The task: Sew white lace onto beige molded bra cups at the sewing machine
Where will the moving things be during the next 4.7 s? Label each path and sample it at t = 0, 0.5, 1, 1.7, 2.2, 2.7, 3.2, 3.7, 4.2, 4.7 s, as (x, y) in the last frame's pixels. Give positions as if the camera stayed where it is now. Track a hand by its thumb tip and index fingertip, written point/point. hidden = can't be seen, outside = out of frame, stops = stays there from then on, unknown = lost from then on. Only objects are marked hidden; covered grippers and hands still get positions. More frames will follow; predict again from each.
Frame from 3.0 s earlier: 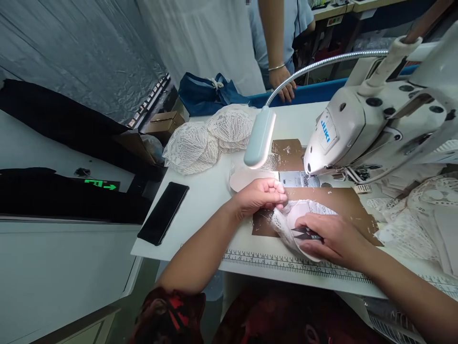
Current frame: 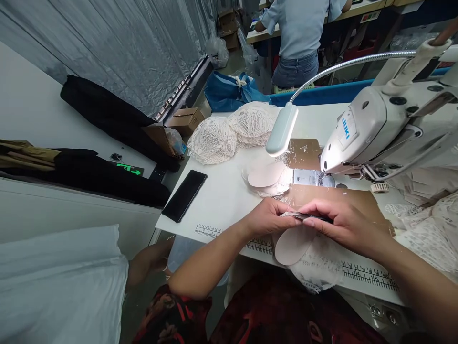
beige bra cup with white lace: (301, 248) (298, 245) (356, 257) (356, 250) stops
beige bra cup with white lace: (268, 176) (276, 180) (275, 205) (290, 230) (293, 234) (294, 235) (296, 232) (292, 229) (292, 224) (293, 231)
dark metal thread snips: (311, 217) (310, 224) (359, 229) (325, 202) (327, 203) (325, 207) (328, 207) (323, 203) (323, 197) (319, 204)
left hand: (305, 223)/(304, 225) (281, 178)/(279, 172) (291, 184)/(286, 189) (313, 218)/(310, 200) (316, 209)/(316, 210) (315, 211)/(310, 216) (285, 213)/(291, 205) (303, 207)/(302, 198) (311, 199)/(301, 204) (313, 207)/(309, 211)
right hand: (304, 221)/(295, 218) (302, 227)/(291, 220) (341, 220)/(334, 219) (310, 204)/(308, 207) (324, 205)/(311, 200) (315, 205)/(310, 209) (314, 207)/(319, 222) (308, 203)/(310, 211) (324, 196)/(313, 192) (310, 203)/(305, 203)

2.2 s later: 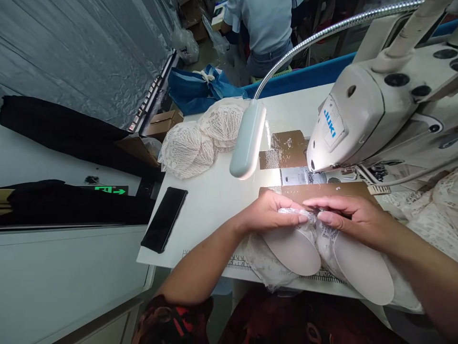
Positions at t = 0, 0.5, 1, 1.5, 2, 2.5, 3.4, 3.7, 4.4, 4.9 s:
beige bra cup with white lace: (290, 247) (291, 248) (292, 243) (288, 242) (286, 236) (289, 244) (289, 250) (289, 249) (290, 241) (294, 235)
dark metal thread snips: (322, 209) (320, 215) (323, 213) (317, 209) (316, 203) (313, 212) (312, 214) (311, 212) (315, 208) (321, 201)
left hand: (310, 222)/(311, 219) (309, 224)/(305, 227) (277, 228)/(283, 215) (295, 220)/(294, 207) (303, 211)/(293, 216) (307, 220)/(303, 222) (309, 228)/(286, 226) (311, 222)/(304, 224) (296, 224)/(294, 204) (282, 204)/(275, 205)
right hand: (318, 214)/(303, 206) (309, 214)/(304, 217) (307, 217)/(316, 230) (301, 212)/(305, 220) (317, 204)/(304, 196) (302, 213)/(298, 210) (301, 214)/(299, 216) (301, 215)/(295, 197) (301, 210)/(303, 220) (308, 205)/(319, 219)

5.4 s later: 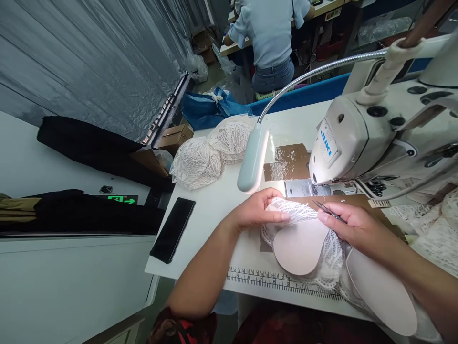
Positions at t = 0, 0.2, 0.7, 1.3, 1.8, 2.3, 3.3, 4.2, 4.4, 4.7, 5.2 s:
beige bra cup with white lace: (303, 244) (304, 245) (305, 247) (308, 247) (312, 253) (305, 256) (307, 247) (309, 247) stops
dark metal thread snips: (330, 212) (330, 213) (321, 219) (323, 219) (329, 220) (323, 223) stops
left hand: (292, 219)/(286, 204) (302, 220)/(298, 214) (303, 211)/(303, 216) (304, 213)/(310, 219) (307, 222)/(307, 229) (309, 227)/(308, 222) (303, 214)/(307, 211) stops
right hand: (317, 213)/(328, 229) (317, 211)/(324, 227) (317, 223)/(310, 203) (318, 221)/(313, 202) (321, 220)/(310, 203) (312, 222)/(307, 199) (318, 221)/(311, 202) stops

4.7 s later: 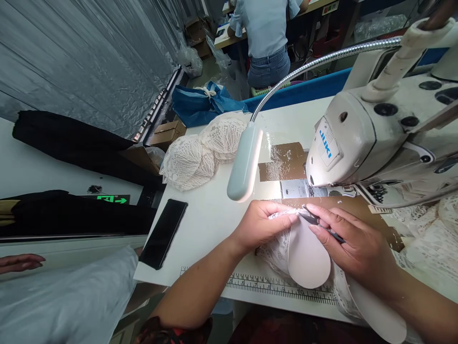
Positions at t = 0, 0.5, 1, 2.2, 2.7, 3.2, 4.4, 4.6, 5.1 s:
beige bra cup with white lace: (306, 254) (307, 256) (307, 256) (309, 256) (310, 257) (306, 251) (298, 263) (295, 257) (287, 258)
dark metal thread snips: (320, 224) (320, 224) (319, 226) (318, 225) (318, 226) hidden (319, 229) (324, 222) (297, 218)
left hand: (299, 218)/(301, 215) (300, 219)/(302, 217) (300, 221)/(304, 217) (299, 219)/(305, 219) (302, 222)/(306, 224) (300, 219)/(299, 222) (285, 219)/(270, 213) (284, 215)/(272, 210) (276, 207)/(266, 204)

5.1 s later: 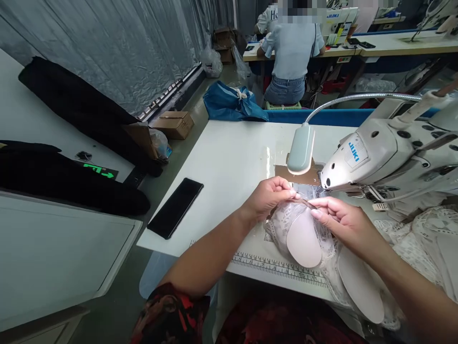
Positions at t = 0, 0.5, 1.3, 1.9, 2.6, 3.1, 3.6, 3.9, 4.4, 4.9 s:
beige bra cup with white lace: (301, 237) (300, 233) (302, 235) (307, 227) (307, 222) (304, 213) (304, 211) (301, 210) stops
dark metal thread snips: (313, 206) (327, 212) (363, 219) (390, 223) stops
left hand: (301, 193)/(289, 192) (291, 180)/(285, 179) (306, 226)/(310, 212) (317, 222)/(314, 197) (318, 217)/(319, 198) (296, 200)/(285, 205) (309, 205)/(303, 205) (309, 204)/(301, 206) (305, 208)/(301, 207) (301, 205)/(298, 202)

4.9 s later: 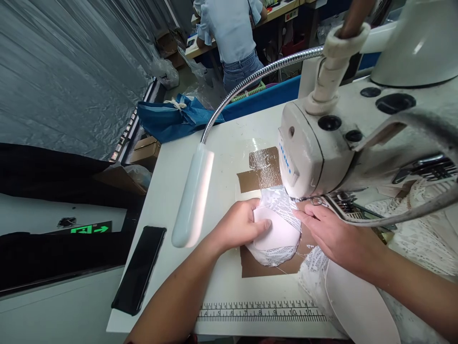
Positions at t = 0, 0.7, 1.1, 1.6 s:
beige bra cup with white lace: (275, 229) (276, 226) (277, 226) (274, 218)
left hand: (272, 225)/(271, 216) (288, 223)/(293, 213) (286, 226)/(295, 210) (287, 221)/(294, 210)
right hand: (315, 225)/(297, 218) (310, 234)/(292, 226) (309, 223)/(300, 225) (306, 230)/(304, 235)

